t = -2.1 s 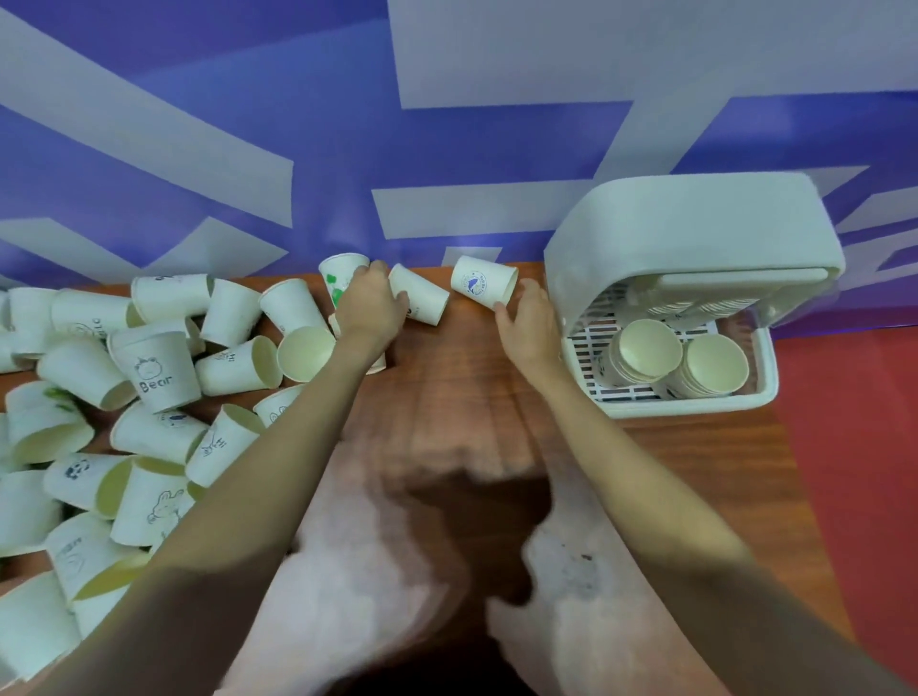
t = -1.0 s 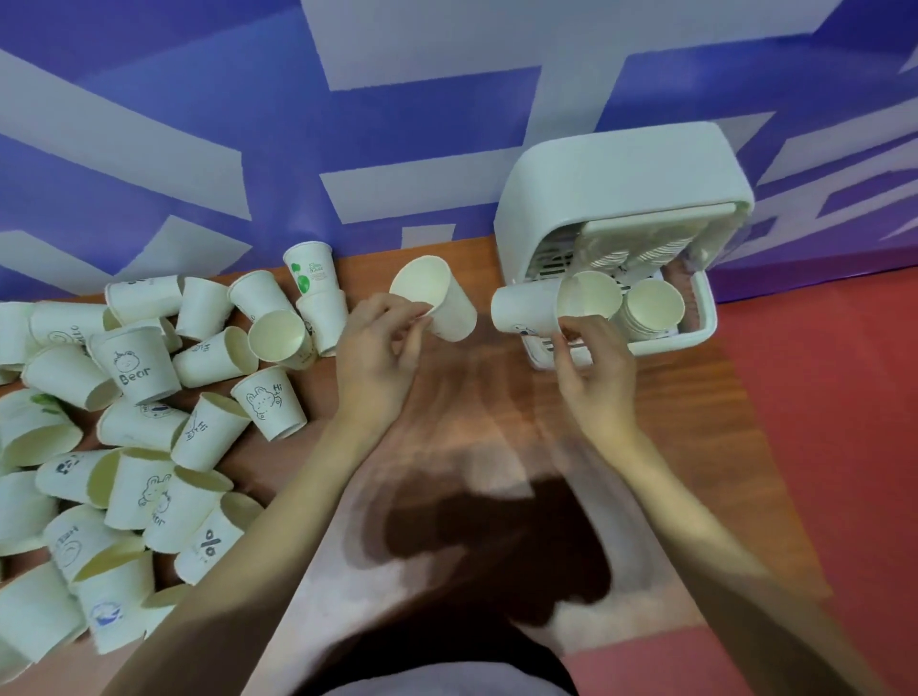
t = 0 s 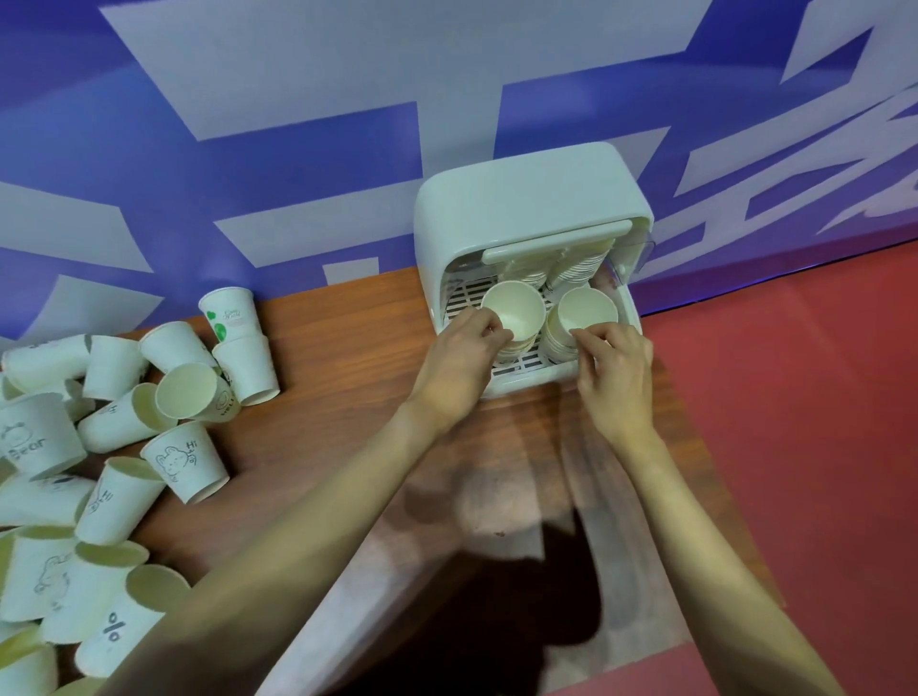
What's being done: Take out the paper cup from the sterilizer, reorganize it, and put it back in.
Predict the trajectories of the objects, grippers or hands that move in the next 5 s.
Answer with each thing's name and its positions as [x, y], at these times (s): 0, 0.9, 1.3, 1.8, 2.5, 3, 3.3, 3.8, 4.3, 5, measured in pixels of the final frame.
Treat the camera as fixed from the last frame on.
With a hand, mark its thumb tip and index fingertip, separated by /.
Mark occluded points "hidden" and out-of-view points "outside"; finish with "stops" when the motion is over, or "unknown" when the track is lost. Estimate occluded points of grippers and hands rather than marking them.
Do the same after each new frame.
paper cup with blue logo: [584, 316] [568, 330] [568, 330] [568, 330] [568, 330] [568, 330] hidden hidden hidden hidden
paper cup with animal doodle: [186, 461] [186, 461] [186, 463] [185, 466] [241, 439] [454, 318] [517, 305] [516, 328] stops
white paper cup: [195, 393] [195, 393] [195, 393] [197, 389] [341, 353] [571, 302] [598, 300] [580, 320] stops
left hand: [479, 360]/[498, 345] [390, 393]/[392, 374] [191, 457]/[184, 436] [154, 458]/[155, 450] [221, 452]/[225, 436] [435, 359]/[440, 349] [500, 338]/[501, 338] [505, 354]/[503, 353] [434, 382]/[429, 361] [252, 377]/[203, 386]
right hand: [587, 352]/[576, 335] [482, 385]/[475, 365] [306, 426]/[295, 390] [209, 420]/[192, 409] [352, 383]/[344, 375] [580, 341]/[574, 334] [599, 334]/[594, 325] [581, 348]/[573, 339] [529, 362]/[525, 335] [290, 374]/[275, 332]

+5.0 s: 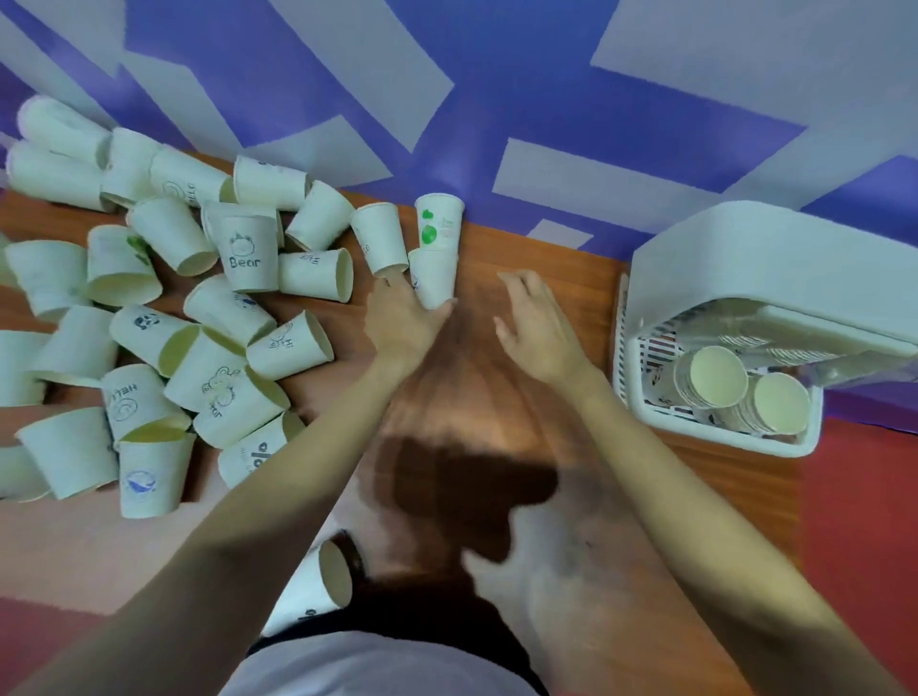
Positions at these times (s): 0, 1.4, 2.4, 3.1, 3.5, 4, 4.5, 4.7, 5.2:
white paper cup: [433, 277] [560, 343] [747, 381] [719, 382] stops
paper cup with green leaf print: [439, 222] [673, 311] [812, 406] [786, 409] stops
paper cup with percent sign: [261, 451] [261, 451] [261, 451] [261, 451] [261, 451] [261, 451] [277, 470] [287, 468] [380, 470]
paper cup with percent sign: [308, 588] [308, 588] [308, 588] [308, 588] [308, 588] [308, 588] [291, 559] [340, 534] [478, 497]
left hand: [455, 299]/[402, 281] [569, 390]/[549, 319] [726, 420]/[747, 359] [707, 420]/[715, 369] [516, 412]/[511, 378] [272, 463]/[278, 430] [257, 474]/[286, 451] [272, 461]/[298, 446] [359, 473]/[373, 467]
right hand: [499, 317]/[503, 271] [692, 357]/[685, 354] [807, 433]/[800, 419] [773, 431]/[773, 418] [590, 469]/[591, 445] [374, 533]/[381, 502] [306, 553]/[318, 560] [353, 528]/[368, 548] [492, 504]/[501, 522]

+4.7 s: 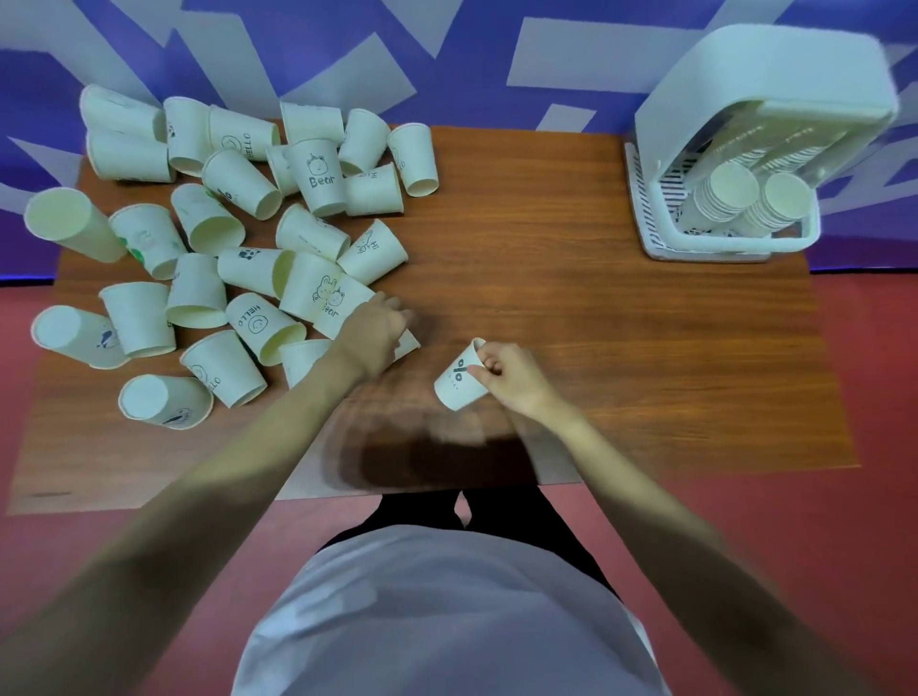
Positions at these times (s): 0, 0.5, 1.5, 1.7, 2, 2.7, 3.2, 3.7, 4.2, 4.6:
paper cup with percent sign: [402, 343] [482, 319] [778, 160] [746, 179] [739, 182] stops
paper cup with percent sign: [465, 376] [565, 321] [832, 174] [797, 190] stops
paper cup with doodle and lettering: [341, 306] [341, 306] [341, 306] [341, 306] [341, 306] [341, 306] [363, 302] [393, 307] [437, 281] [579, 239]
paper cup with bird doodle: [373, 253] [373, 253] [373, 253] [373, 253] [373, 253] [373, 253] [373, 253] [397, 253] [512, 228] [682, 208]
left hand: [390, 337]/[406, 322] [467, 323]/[475, 319] [755, 181]/[750, 185] [710, 195]/[725, 197] [724, 192]/[732, 176] [408, 314]/[406, 298] [363, 327]/[344, 293] [378, 317]/[381, 284] [430, 297]/[430, 289] [572, 254]/[577, 248]
right hand: [473, 370]/[490, 381] [578, 323]/[590, 335] [822, 205]/[815, 187] [791, 224]/[779, 209] [783, 216]/[786, 189] [499, 318]/[491, 284] [406, 266]/[412, 231] [424, 241]/[418, 232] [540, 240]/[536, 231] [712, 223]/[708, 224]

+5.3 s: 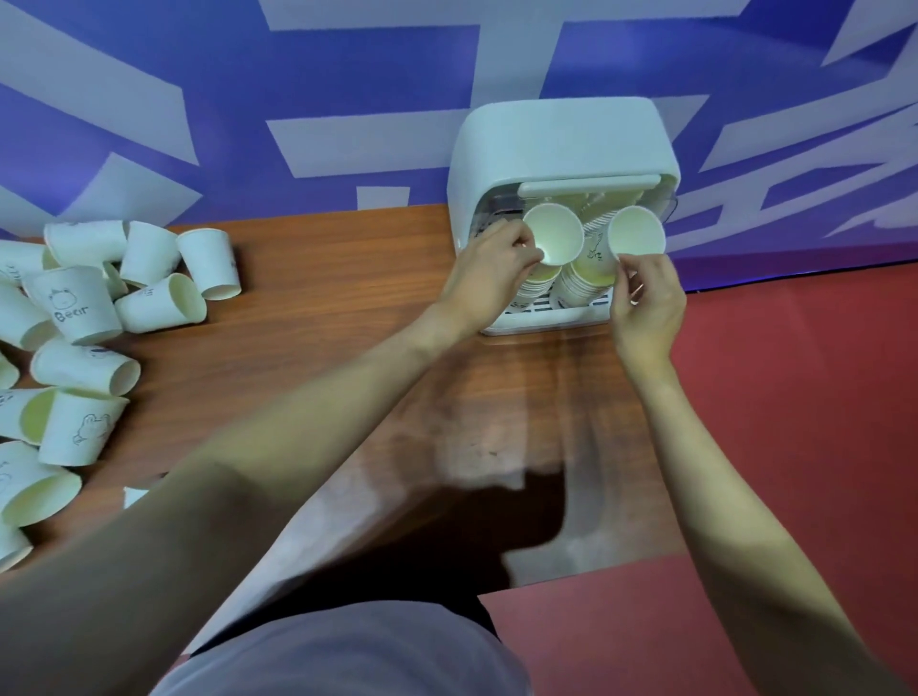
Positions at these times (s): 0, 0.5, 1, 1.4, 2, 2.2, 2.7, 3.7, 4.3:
paper cup with doodle and lettering: [551, 237] [536, 259] [533, 258] [533, 258] [533, 258] [533, 258] [533, 258] [533, 258] hidden
paper cup with bird doodle: [625, 240] [595, 260] [595, 261] [595, 261] [595, 261] [595, 261] [595, 261] [595, 261] hidden
paper cup with blue logo: [135, 497] [135, 497] [135, 497] [135, 497] [229, 527] [211, 509] [216, 485] [568, 315] [621, 243]
paper cup with HELLO smiley: [32, 485] [32, 485] [32, 485] [32, 485] [32, 485] [25, 473] [28, 496] [443, 304] [552, 241]
left hand: [529, 264]/[530, 263] [518, 277]/[522, 272] [332, 361]/[331, 345] [185, 448]/[187, 426] [12, 519]/outside outside outside [404, 291]/[406, 291] [526, 222]/[524, 229]
right hand: [627, 270]/[620, 263] [593, 285]/[589, 268] [425, 402]/[421, 375] [303, 472]/[299, 443] [193, 518]/[184, 495] [180, 507]/[167, 484] [185, 483]/[172, 458] [574, 343]/[575, 331] [622, 269]/[616, 253]

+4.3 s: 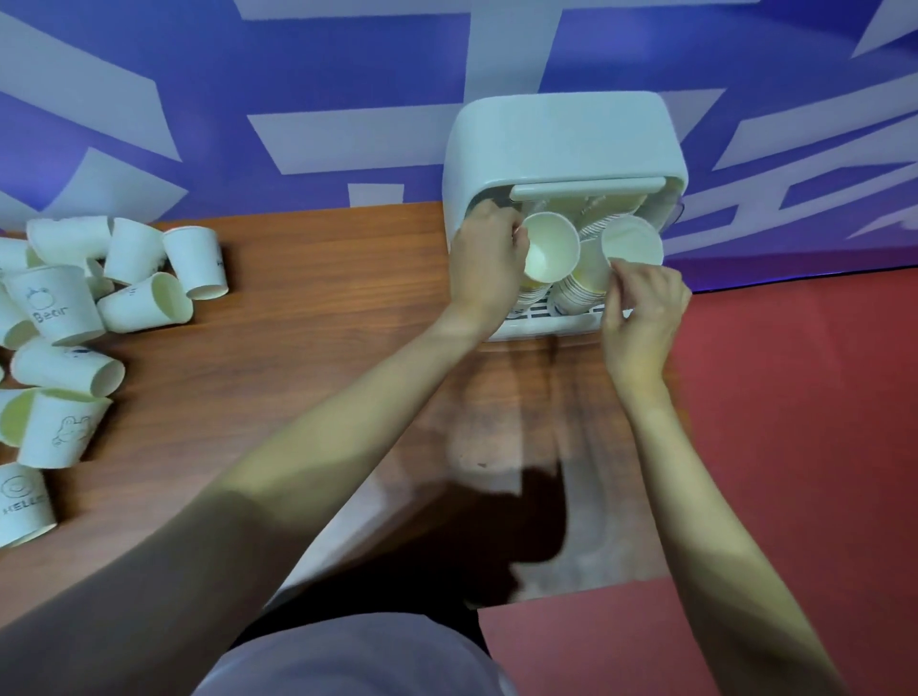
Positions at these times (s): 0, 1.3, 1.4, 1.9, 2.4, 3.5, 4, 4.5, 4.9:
paper cup with blue logo: [620, 251] [595, 268] [595, 268] [595, 268] [595, 268] [595, 268] hidden hidden hidden
paper cup with HELLO smiley: [546, 248] [530, 261] [530, 261] [530, 261] [530, 261] [530, 261] hidden hidden hidden
paper cup with HELLO smiley: [23, 504] [23, 504] [23, 504] [77, 483] [84, 508] [421, 306] [549, 234] [542, 264] [535, 268]
paper cup with animal doodle: [62, 428] [62, 428] [62, 428] [62, 428] [54, 447] [507, 328] [615, 246] [597, 262] [593, 264]
left hand: [517, 228]/[516, 235] [115, 473]/[99, 444] [56, 495]/[43, 468] outside outside [391, 346]/[394, 339] [524, 267]/[524, 268] [510, 294]/[526, 292] [518, 292]/[528, 286]
right hand: [620, 280]/[614, 262] [266, 472]/[277, 419] [206, 481]/[211, 426] [37, 441]/[26, 387] [61, 445]/[64, 423] [531, 346]/[528, 335] [612, 279]/[604, 264] [597, 290]/[588, 283] [594, 295]/[589, 286]

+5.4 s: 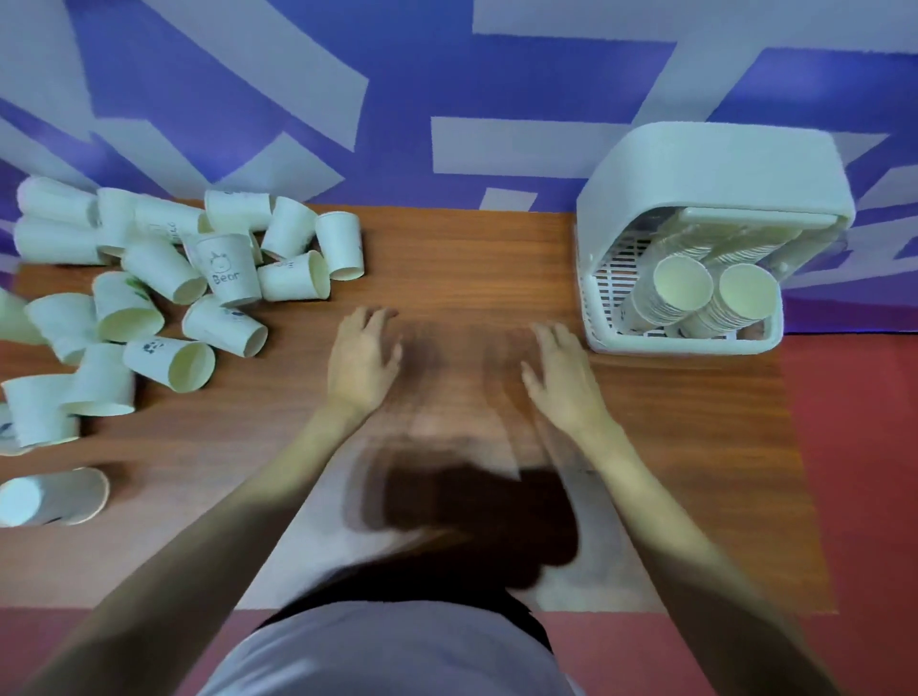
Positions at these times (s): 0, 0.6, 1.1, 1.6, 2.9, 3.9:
paper cup with blue logo: [224, 327] [224, 327] [234, 323] [231, 318] [740, 246] [684, 283]
paper cup with Bear drawing: [227, 268] [227, 268] [232, 270] [270, 250] [819, 271] [757, 288]
left hand: [392, 344]/[390, 317] [169, 356]/[153, 342] [193, 306]/[193, 297] [198, 311]/[204, 302] [713, 258]/[716, 260] [648, 318]/[664, 293]
right hand: [528, 365]/[533, 327] [264, 339]/[254, 296] [209, 245]/[200, 213] [265, 239]/[252, 215] [847, 293]/[836, 283] [738, 319]/[748, 296]

